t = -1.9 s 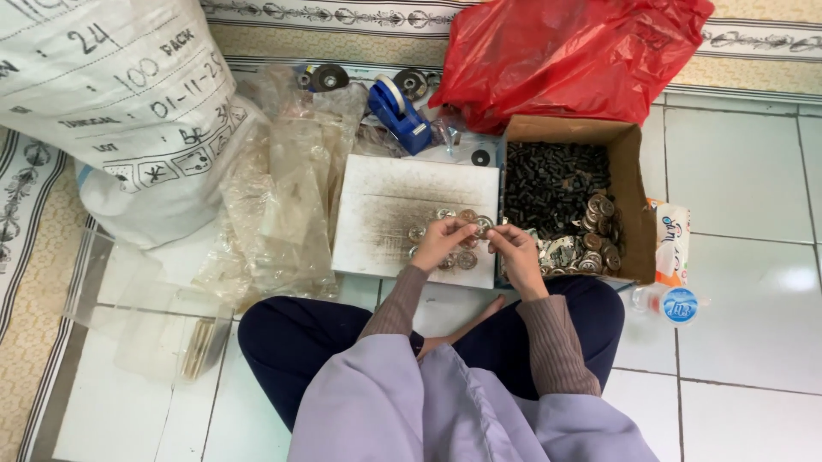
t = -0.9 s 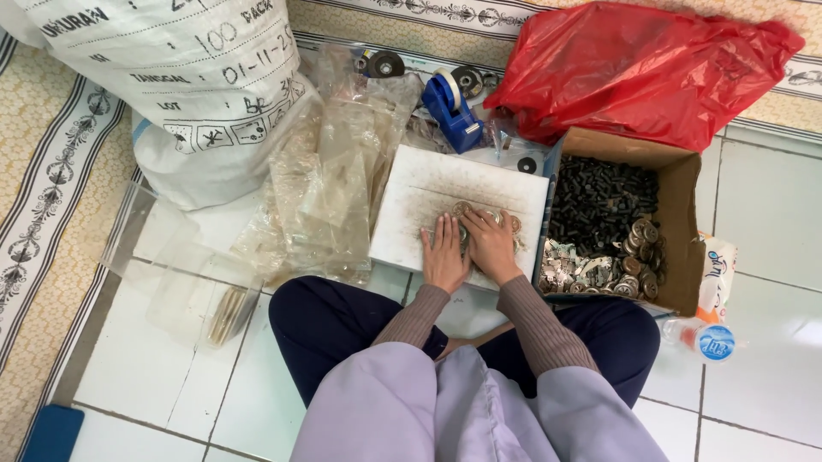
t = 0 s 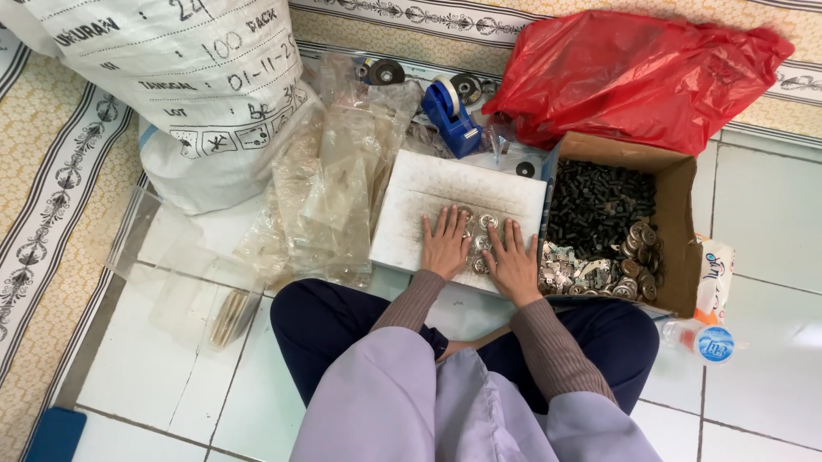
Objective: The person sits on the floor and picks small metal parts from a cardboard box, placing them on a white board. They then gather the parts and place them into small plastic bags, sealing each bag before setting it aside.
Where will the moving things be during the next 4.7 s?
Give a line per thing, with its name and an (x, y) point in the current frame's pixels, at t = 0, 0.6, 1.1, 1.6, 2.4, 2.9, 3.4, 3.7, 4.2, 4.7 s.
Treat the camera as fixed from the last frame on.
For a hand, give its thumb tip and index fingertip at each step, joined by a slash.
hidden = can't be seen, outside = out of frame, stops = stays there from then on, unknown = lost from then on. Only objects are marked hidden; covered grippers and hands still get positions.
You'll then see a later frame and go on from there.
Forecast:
round metal disc: hidden hidden hidden hidden (605, 260) (596, 264) (577, 262) (584, 258) (608, 266) (620, 277)
left hand: (471, 237)/(466, 211) (585, 244)/(588, 215) (590, 279)/(602, 264) (598, 271)/(601, 256) (603, 253)/(595, 254) (586, 260)/(586, 263) (568, 262)/(572, 253) (577, 265)/(581, 245) (594, 279)/(604, 249) (610, 295)/(619, 261)
right hand: (481, 250)/(487, 223) (599, 257)/(620, 246) (606, 279)/(615, 272) (622, 277)/(614, 279) (616, 251)/(615, 249) (604, 258)/(605, 255) (573, 270)/(584, 251) (576, 270)/(590, 246) (601, 281)/(612, 246) (604, 291)/(616, 255)

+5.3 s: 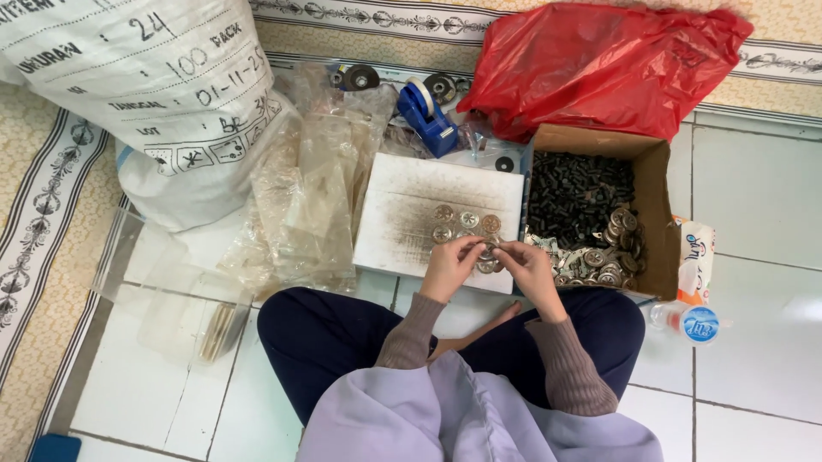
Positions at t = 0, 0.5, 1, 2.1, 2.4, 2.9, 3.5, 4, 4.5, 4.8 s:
round metal disc: (489, 246) (467, 209) (454, 187) stops
left hand: (484, 244)/(484, 240) (464, 208)/(459, 201) (451, 190)/(447, 183) (470, 230)/(466, 202) (469, 227)/(460, 199) (447, 237)/(445, 209) (452, 234)/(447, 211) (449, 248)/(451, 224) (443, 239)/(436, 215) (364, 226)/(344, 202)
right hand: (491, 252)/(491, 247) (472, 208)/(478, 205) (460, 192)/(469, 190) (467, 240)/(478, 212) (465, 242)/(476, 216) (496, 243)/(492, 216) (500, 241)/(496, 218) (486, 261)/(486, 229) (457, 243)/(458, 221) (379, 233)/(375, 215)

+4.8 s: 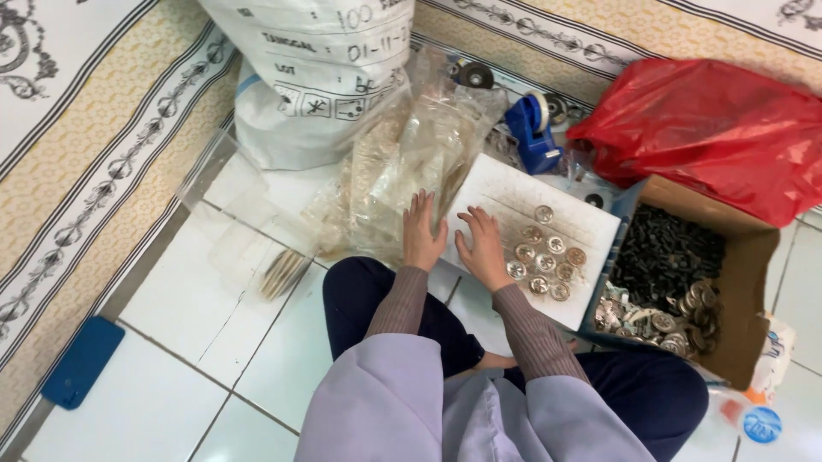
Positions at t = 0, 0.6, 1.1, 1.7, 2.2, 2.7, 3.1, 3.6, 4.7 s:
small clear plastic bag: hidden (396, 194) (412, 208) (505, 249) (500, 255) (499, 245) (493, 229) (471, 213) (495, 209)
round metal disc: (516, 269) (516, 269) (516, 269) hidden hidden hidden hidden (508, 266) (522, 229)
left hand: (445, 221)/(434, 192) (381, 224)/(360, 210) (395, 220)/(396, 214) (459, 241)/(459, 243) (451, 237)/(463, 245) (542, 280)/(528, 260) (509, 260)/(505, 259) (478, 229)/(477, 227) (510, 231)/(508, 228)
right hand: (456, 232)/(457, 214) (402, 229)/(403, 211) (418, 204)/(423, 192) (531, 219)/(532, 208) (556, 264)/(535, 257) (533, 243)/(532, 248) (529, 265)/(530, 250) (487, 299)/(498, 268) (527, 230)/(529, 225)

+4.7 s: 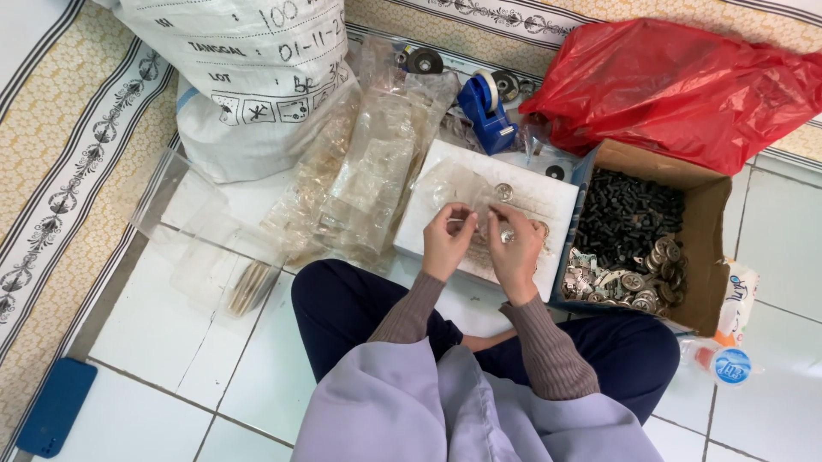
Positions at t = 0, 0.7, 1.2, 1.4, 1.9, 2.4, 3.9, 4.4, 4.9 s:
small clear plastic bag: (456, 195) (438, 182) (443, 219) (442, 218) (432, 197) (441, 196) (433, 188) (462, 224) (462, 221)
round metal disc: hidden (486, 234) (488, 260) (524, 228) hidden hidden hidden hidden hidden
round metal disc: (507, 236) (507, 236) (507, 236) (507, 236) (507, 236) (507, 236) (501, 247) (535, 248) hidden
left hand: (473, 215)/(471, 212) (455, 179)/(451, 169) (487, 221)/(484, 214) (489, 224)/(483, 217) (433, 192)/(431, 187) (460, 193)/(458, 185) (441, 175)/(439, 165) (503, 234)/(500, 229) (487, 223)/(485, 216)
right hand: (489, 212)/(490, 207) (458, 263)/(472, 235) (479, 272)/(475, 262) (527, 230)/(539, 220) (499, 232)/(504, 222) (492, 283)/(490, 266) (478, 281)/(493, 248) (541, 250)/(546, 247) (537, 219)/(533, 218)

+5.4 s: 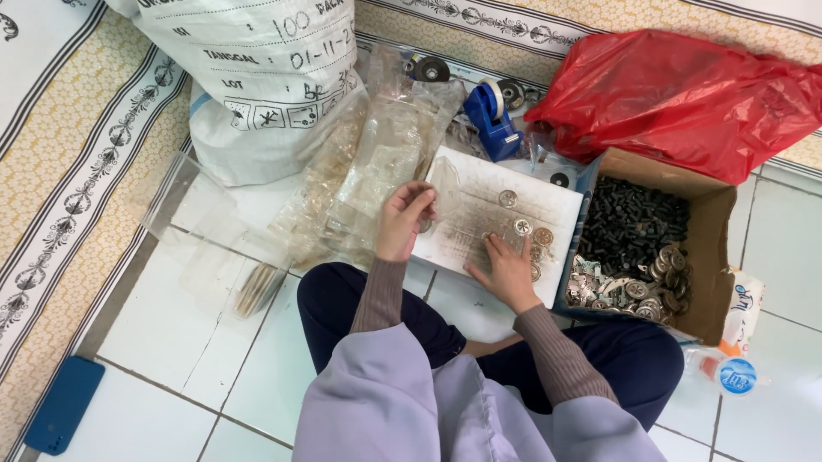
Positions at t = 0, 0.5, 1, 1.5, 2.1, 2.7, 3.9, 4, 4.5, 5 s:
small clear plastic bag: (437, 199) (467, 229) (469, 230) (442, 203) (464, 224) (458, 215) (478, 241) (474, 241) (447, 209) (473, 228)
round metal disc: (507, 198) (507, 198) (507, 198) (507, 198) (507, 198) (507, 198) (545, 240) (536, 238) hidden hidden
round metal disc: (493, 240) (531, 273) (520, 240) hidden hidden hidden hidden hidden hidden hidden
round metal disc: (523, 227) (523, 227) (516, 231) (509, 235) (533, 256) hidden hidden hidden hidden hidden
left hand: (433, 191)/(432, 185) (510, 239)/(509, 233) (510, 239)/(508, 232) (443, 199)/(442, 193) (495, 229)/(493, 223) (458, 212)/(456, 206) (514, 242)/(512, 235) (517, 243)/(515, 235) (443, 194)/(442, 188) (506, 231)/(505, 224)
right hand: (466, 264)/(486, 239) (518, 271)/(520, 267) (549, 238)/(544, 234) (483, 258)/(503, 237) (538, 257)/(543, 250) (517, 216)/(520, 202) (556, 241)/(563, 232) (544, 239)/(551, 228) (513, 271)/(533, 248) (510, 299)/(523, 268)

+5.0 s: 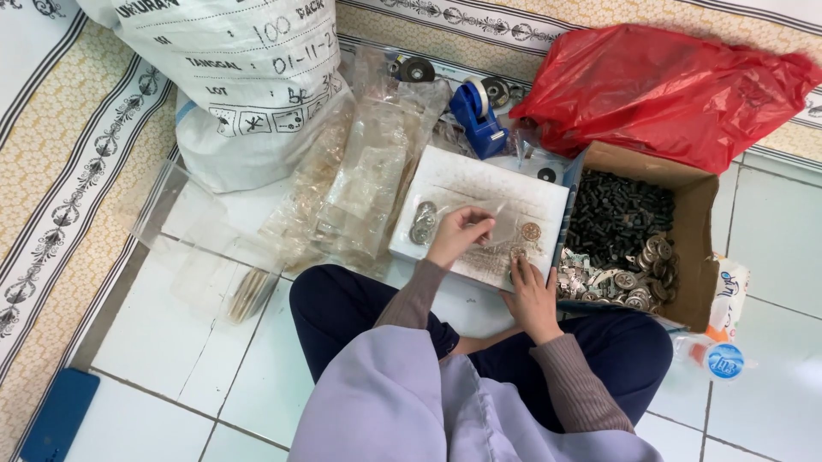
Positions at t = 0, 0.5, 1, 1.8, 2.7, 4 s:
small clear plastic bag: (460, 223) (463, 228) (463, 228) (464, 232) (461, 216) (476, 236)
left hand: (492, 225)/(491, 217) (500, 236)/(498, 229) (492, 236)/(490, 231) (494, 232)/(494, 224) (455, 210)/(453, 205) (505, 235)/(503, 229)
right hand: (500, 293)/(513, 261) (523, 273)/(524, 267) (519, 233)/(522, 220) (506, 294)/(505, 281) (511, 237)/(528, 219) (544, 237)/(556, 219)

